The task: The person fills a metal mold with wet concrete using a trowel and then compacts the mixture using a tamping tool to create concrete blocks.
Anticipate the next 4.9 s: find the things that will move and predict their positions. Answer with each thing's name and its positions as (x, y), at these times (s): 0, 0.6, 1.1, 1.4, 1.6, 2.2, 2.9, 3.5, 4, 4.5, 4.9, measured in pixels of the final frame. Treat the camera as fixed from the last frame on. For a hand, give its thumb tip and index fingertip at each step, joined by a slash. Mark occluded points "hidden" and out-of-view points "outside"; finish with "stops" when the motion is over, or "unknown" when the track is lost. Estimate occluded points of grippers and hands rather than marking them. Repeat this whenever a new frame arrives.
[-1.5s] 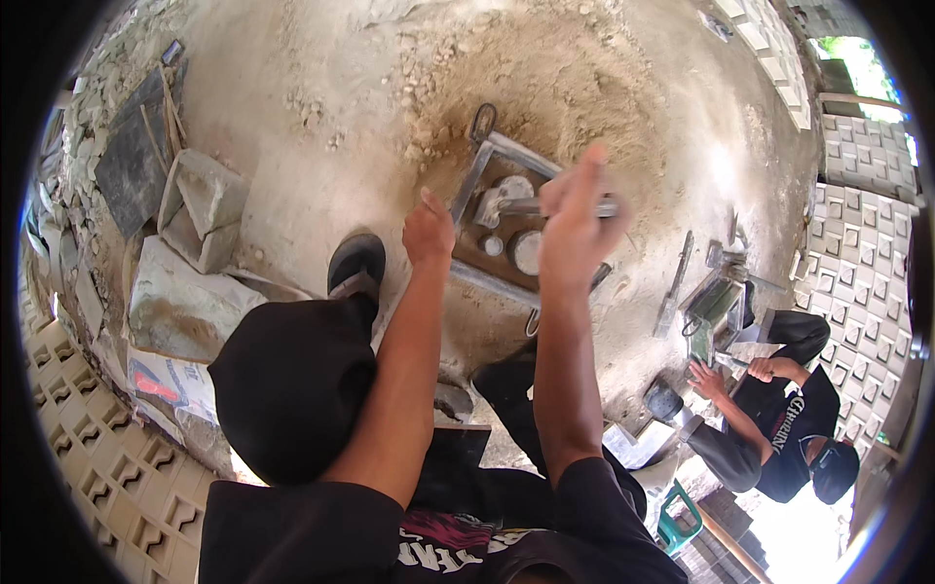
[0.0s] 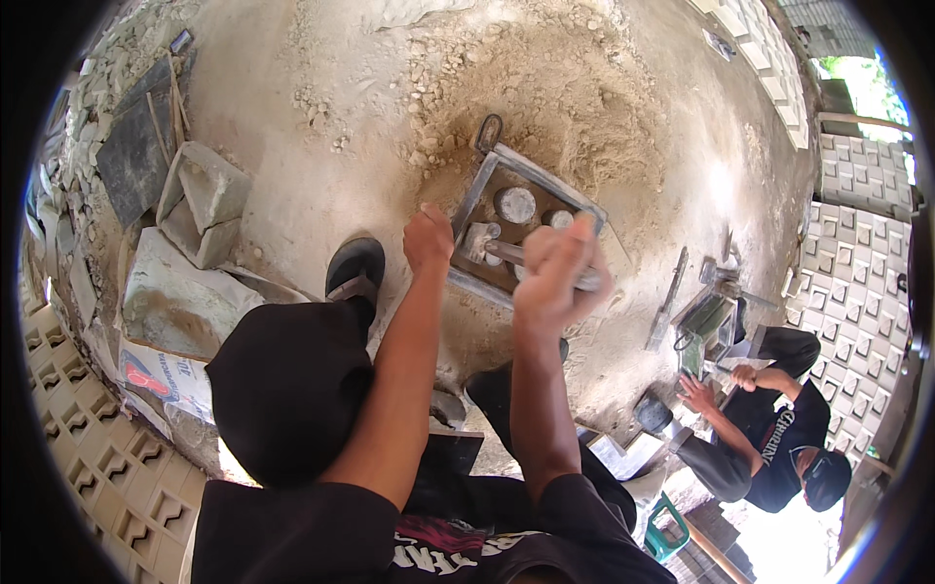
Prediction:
metal tamping tool: (529, 258) (563, 191) (553, 161) (565, 169) (568, 189) (553, 209) (656, 187) (577, 174) stops
left hand: (426, 203)/(430, 224) (427, 198)/(432, 222) (454, 200)/(448, 219) (453, 201)/(448, 223) (456, 201)/(452, 221) (456, 202)/(454, 227) (467, 100)/(463, 114) (507, 125)/(498, 137) (508, 127)/(500, 138) (511, 123)/(504, 136) (502, 137)/(495, 141)
right hand: (578, 225)/(546, 264) (581, 144)/(562, 183) (561, 122)/(549, 155) (578, 126)/(566, 157) (571, 145)/(558, 180) (582, 173)/(559, 209) (626, 109)/(638, 144) (541, 142)/(547, 156) (537, 148)/(544, 170) stops

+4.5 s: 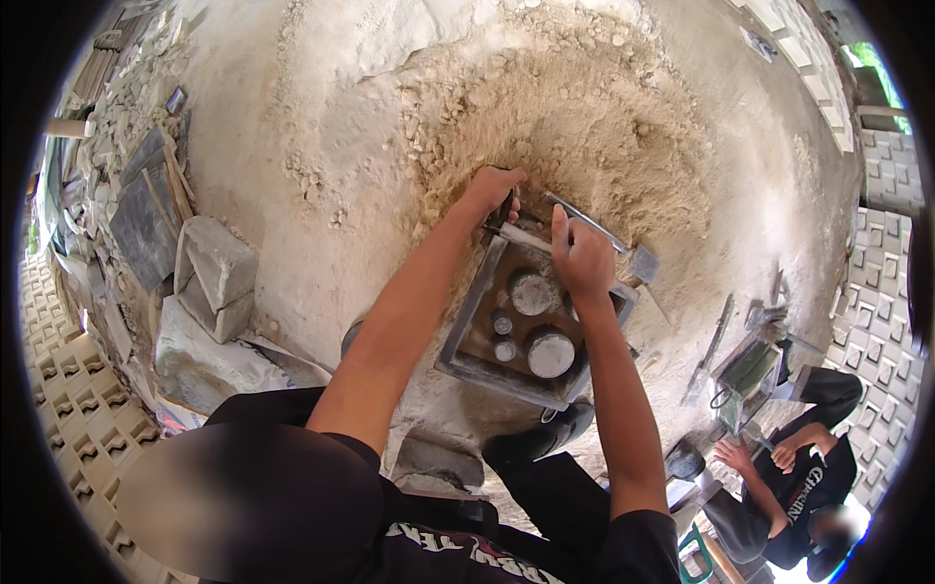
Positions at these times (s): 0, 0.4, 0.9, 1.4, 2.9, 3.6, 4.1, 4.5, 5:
left hand: (529, 175)/(522, 190) (521, 192)/(513, 195) (524, 196)/(516, 198) (483, 163)/(473, 157) (479, 240)/(472, 218) (474, 242)/(464, 232) (481, 240)/(474, 231) (488, 243)/(479, 232) (482, 247)/(470, 237)
right hand: (555, 214)/(568, 241) (556, 212)/(570, 241) (555, 212)/(569, 240) (578, 209)/(576, 235) (603, 305)/(582, 317) (694, 234)/(683, 236) (665, 290)/(666, 291) (623, 337)/(636, 346) (602, 227)/(610, 223)

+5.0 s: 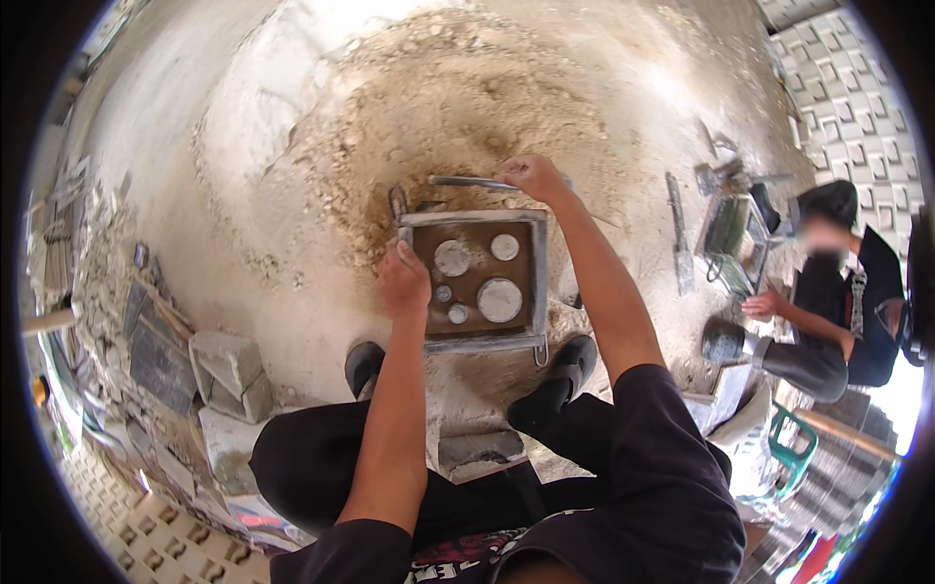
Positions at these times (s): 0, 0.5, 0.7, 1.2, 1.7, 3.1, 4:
metal tamping tool: (503, 184) (562, 150) (613, 143) (412, 235) (386, 286) (445, 323) (496, 314)
left hand: (405, 246)/(398, 245) (406, 242)/(402, 242) (391, 243)/(399, 251) (396, 250)/(402, 253) (391, 247)/(401, 243) (397, 289)/(404, 297) (399, 287)/(409, 297)
right hand: (501, 181)/(510, 174) (551, 119)/(556, 138) (649, 89)/(642, 136) (448, 171)/(453, 224) (412, 211)/(421, 263) (452, 281)/(476, 297) (552, 230)/(529, 263)

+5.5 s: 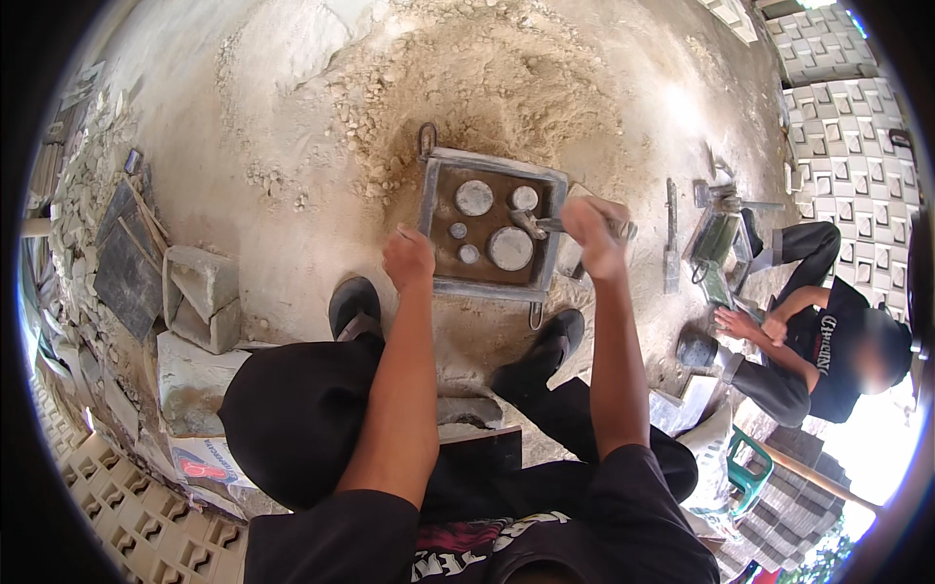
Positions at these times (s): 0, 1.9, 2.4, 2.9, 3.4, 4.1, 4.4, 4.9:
metal tamping tool: (570, 225) (566, 232) (552, 194) (541, 167) (560, 176) (545, 173) (534, 164) (470, 200)
right hand: (584, 201)/(592, 235) (624, 209)/(589, 237) (572, 155)/(550, 178) (571, 111)/(558, 162) (621, 133)/(588, 164) (593, 123)/(562, 157) (564, 108)/(544, 150) (448, 163)/(474, 201)

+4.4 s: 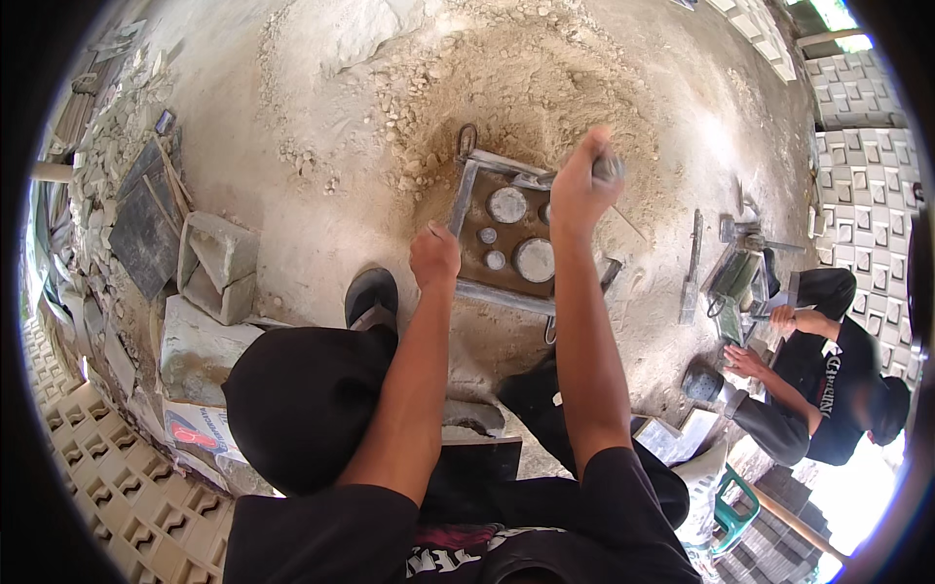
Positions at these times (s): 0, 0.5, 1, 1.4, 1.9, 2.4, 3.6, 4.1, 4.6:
metal tamping tool: (573, 178) (506, 206) (503, 227) (504, 252) (551, 277) (535, 250) (596, 244) (574, 234) (558, 237)
right hand: (608, 126)/(583, 166) (489, 167)/(509, 208) (492, 216)/(527, 249) (490, 238)/(506, 275) (686, 235)/(623, 292) (628, 209)/(574, 261) (679, 220)/(631, 258) (643, 195)/(606, 241) (622, 227)/(592, 259)

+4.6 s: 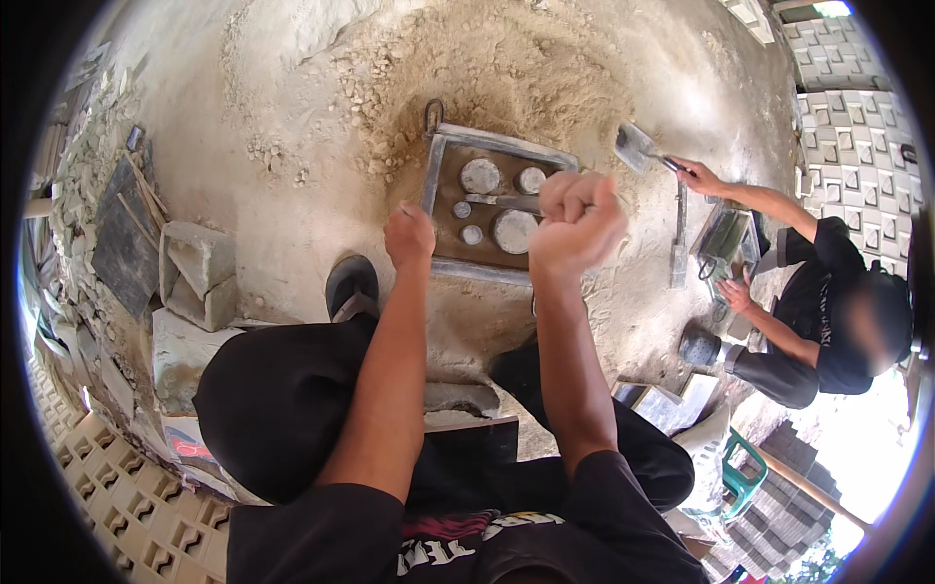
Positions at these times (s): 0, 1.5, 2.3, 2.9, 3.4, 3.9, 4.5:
metal tamping tool: (539, 203) (518, 273) (475, 261) (482, 181) (485, 188) (545, 208) (553, 210)
right hand: (608, 188)/(577, 224) (600, 271)/(538, 300) (463, 267)/(484, 258) (490, 135)/(491, 166) (468, 147)/(492, 189) (585, 159)/(572, 200) (604, 171)/(586, 201)

